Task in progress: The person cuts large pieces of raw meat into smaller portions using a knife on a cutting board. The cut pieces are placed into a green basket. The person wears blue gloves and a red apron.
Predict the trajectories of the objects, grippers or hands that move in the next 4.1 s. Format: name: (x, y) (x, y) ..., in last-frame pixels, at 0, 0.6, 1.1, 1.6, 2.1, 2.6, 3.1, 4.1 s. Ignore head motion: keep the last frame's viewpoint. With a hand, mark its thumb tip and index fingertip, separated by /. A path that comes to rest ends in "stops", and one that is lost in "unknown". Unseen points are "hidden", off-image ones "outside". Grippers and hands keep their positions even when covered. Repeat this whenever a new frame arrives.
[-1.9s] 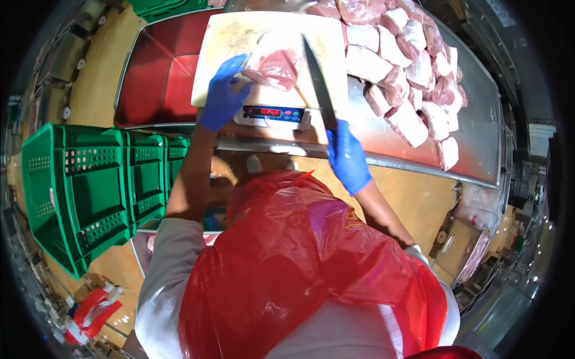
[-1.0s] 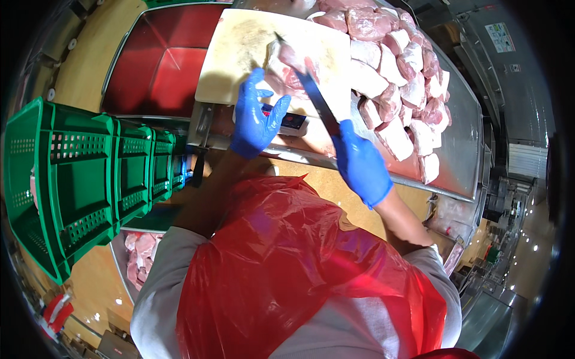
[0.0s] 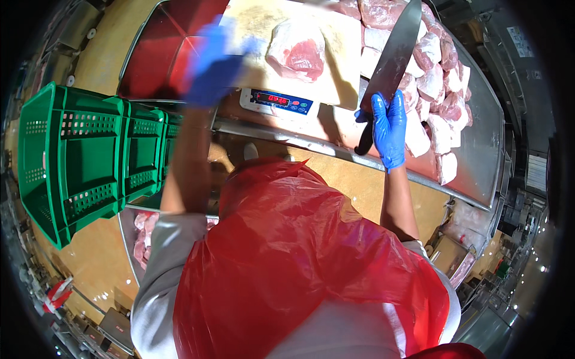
large knife with black handle: (388, 72) (319, 99) (344, 98) (322, 66) (268, 54) (336, 32) (343, 44) (406, 226)
rounded chunk of raw pork: (296, 51) (299, 48) (299, 59) (290, 44) (290, 44) (290, 44) (189, 39) hidden
large fat-covered piece of raw pork: (416, 135) (416, 135) (416, 135) (416, 135) (416, 135) (416, 135) (416, 135) (407, 127)
left hand: (239, 46)/(201, 25) (288, 23)/(296, 5) (303, 45)/(318, 42) (283, 74)/(280, 68) (222, 80)/(218, 80) (116, 86)/(106, 75) (177, 54)/(180, 50) (382, 131)/(405, 118)
right hand: (374, 97)/(374, 92) (346, 134)/(345, 119) (372, 121)/(367, 108) (345, 105)/(350, 98) (299, 80)/(301, 71) (329, 32)/(323, 29) (339, 53)/(333, 45) (397, 224)/(393, 221)

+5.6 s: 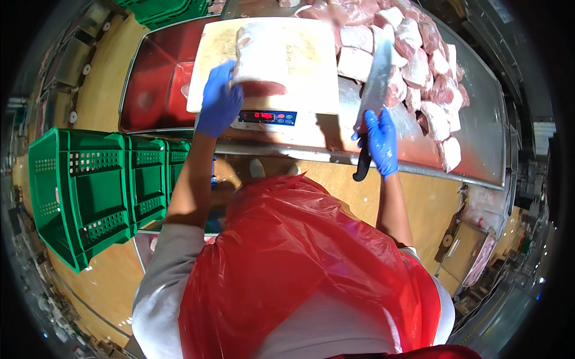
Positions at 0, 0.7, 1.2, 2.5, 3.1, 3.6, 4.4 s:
large knife with black handle: (375, 94) (258, 90) (253, 76) (359, 73) (235, 70) (337, 90) (316, 107)
left hand: (241, 82)/(235, 58) (232, 92)/(228, 96) (238, 100)/(235, 90) (245, 84)/(251, 47) (242, 110)/(238, 104) (231, 113)/(225, 107) (245, 107)/(239, 106)
right hand: (367, 113)/(365, 115) (288, 111)/(288, 101) (290, 106)/(287, 92) (350, 103)/(352, 95) (262, 88)/(263, 79) (376, 106)/(374, 100) (347, 123)/(337, 110)

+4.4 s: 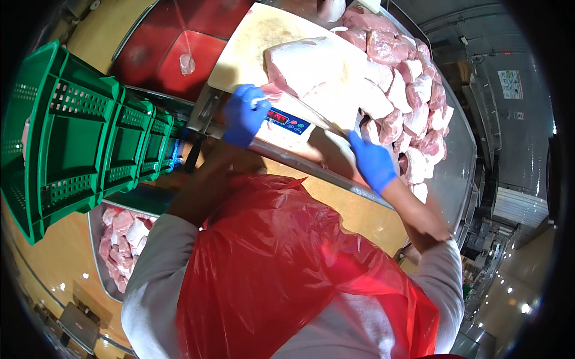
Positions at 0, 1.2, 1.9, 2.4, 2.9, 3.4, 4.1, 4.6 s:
large knife with black handle: (331, 125) (361, 128) (375, 155) (354, 103) (331, 82) (308, 121) (300, 47) (311, 134)
large fat-covered piece of raw pork: (304, 66) (304, 66) (318, 88) (321, 78) (316, 69) (323, 66) stops
thick pink end cut of pork: hidden hidden hidden hidden hidden (286, 78) (277, 75) (248, 73)
right hand: (354, 149)/(349, 134) (351, 154)/(355, 151) (365, 172)/(367, 175) (346, 121)/(348, 119) (325, 99)/(330, 97) (321, 153)/(323, 139) (293, 77)/(304, 72) (330, 175)/(334, 168)

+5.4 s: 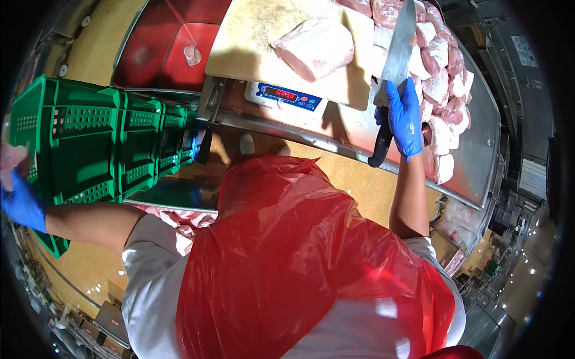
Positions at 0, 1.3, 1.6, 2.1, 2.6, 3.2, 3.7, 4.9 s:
large knife with black handle: (394, 74) (281, 47) (334, 94) (333, 81) (280, 44) (400, 111) (410, 84) (334, 95)
large fat-covered piece of raw pork: (314, 48) (314, 48) (314, 48) (314, 48) (314, 48) (314, 48) (321, 35) (287, 43)
small pork trimming: hidden hidden hidden (305, 69) (154, 85) (27, 157) hidden hidden
left hand: (16, 165)/(11, 177) (272, 58)/(271, 56) (260, 59)/(258, 56) (302, 75)/(302, 72) (291, 69)/(292, 64) (22, 149)/(18, 157) (341, 59)/(341, 50) (240, 74)/(238, 77)
right hand: (386, 81)/(386, 85) (296, 77)/(301, 72) (358, 129)/(361, 120) (359, 112)/(359, 104) (307, 72)/(306, 64) (387, 135)/(392, 130) (392, 99)/(393, 94) (365, 115)/(359, 102)

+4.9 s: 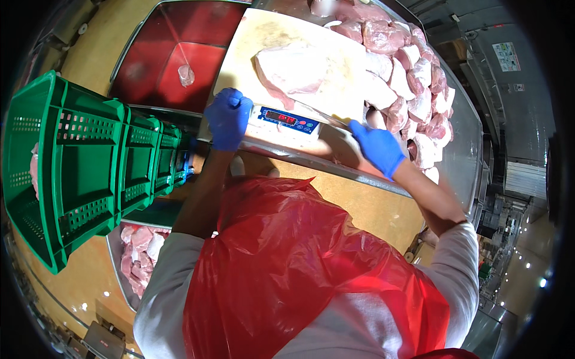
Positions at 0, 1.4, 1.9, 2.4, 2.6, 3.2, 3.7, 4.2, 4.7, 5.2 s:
large knife with black handle: (331, 119) (341, 83) (355, 109) (378, 88) (378, 100) (385, 123) (290, 56) (353, 112) (291, 74) (323, 108)
large fat-covered piece of raw pork: (291, 70) (300, 65) (334, 81) (334, 81) (326, 74) (322, 64) (312, 58) stops
small pork trimming: hidden hidden hidden hidden hidden hidden (291, 76) (235, 82) hidden hidden
left hand: (246, 98)/(244, 101) (257, 48)/(254, 32) (273, 115)/(274, 99) (261, 91)/(256, 77) (300, 83)/(286, 53) (293, 54)/(301, 41) (292, 80)/(287, 80) (231, 81)/(229, 80) unknown
right hand: (359, 137)/(354, 126) (334, 93)/(331, 88) (344, 127)/(342, 121) (369, 97)/(366, 92) (373, 103)/(370, 102) (375, 138)/(373, 136) (308, 86)/(311, 79) (381, 141)/(378, 130) (321, 98)/(315, 85) (348, 140)/(349, 133)

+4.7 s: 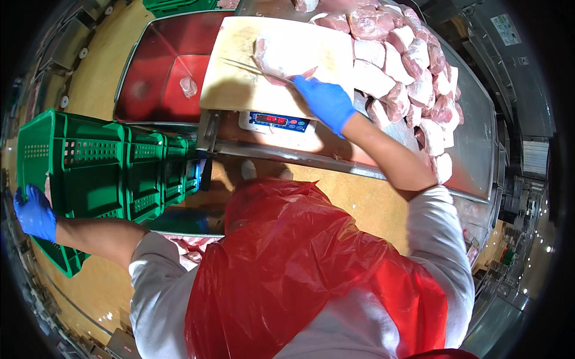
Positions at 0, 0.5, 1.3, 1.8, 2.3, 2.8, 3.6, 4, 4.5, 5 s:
large knife with black handle: (274, 76) (306, 106) (360, 79) (329, 75) (357, 47) (279, 65) (262, 61) (308, 130) (270, 96) (354, 104)
large fat-covered piece of raw pork: (286, 57) (286, 57) (286, 57) (287, 55) (284, 69) stops
thin pink slice of pork: hidden hidden hidden hidden hidden hidden (254, 75) (244, 86) (248, 94) (46, 193)
left hand: (23, 195)/(21, 197) (271, 104)/(264, 74) (31, 189)/(27, 190) (264, 30)/(267, 14) (233, 83)/(232, 76) (254, 93)/(256, 82) (256, 84)/(251, 84) (234, 91)/(232, 94) (236, 99)/(233, 101) (36, 197)/(28, 198)
right hand: (307, 96)/(300, 84) (335, 135)/(337, 128) (362, 104)/(361, 105) (327, 75)/(318, 72) (353, 51)/(349, 48) (282, 85)/(292, 85) (276, 94)/(280, 88) (340, 163)/(340, 153) (292, 126)/(294, 113) (351, 128)/(355, 128)

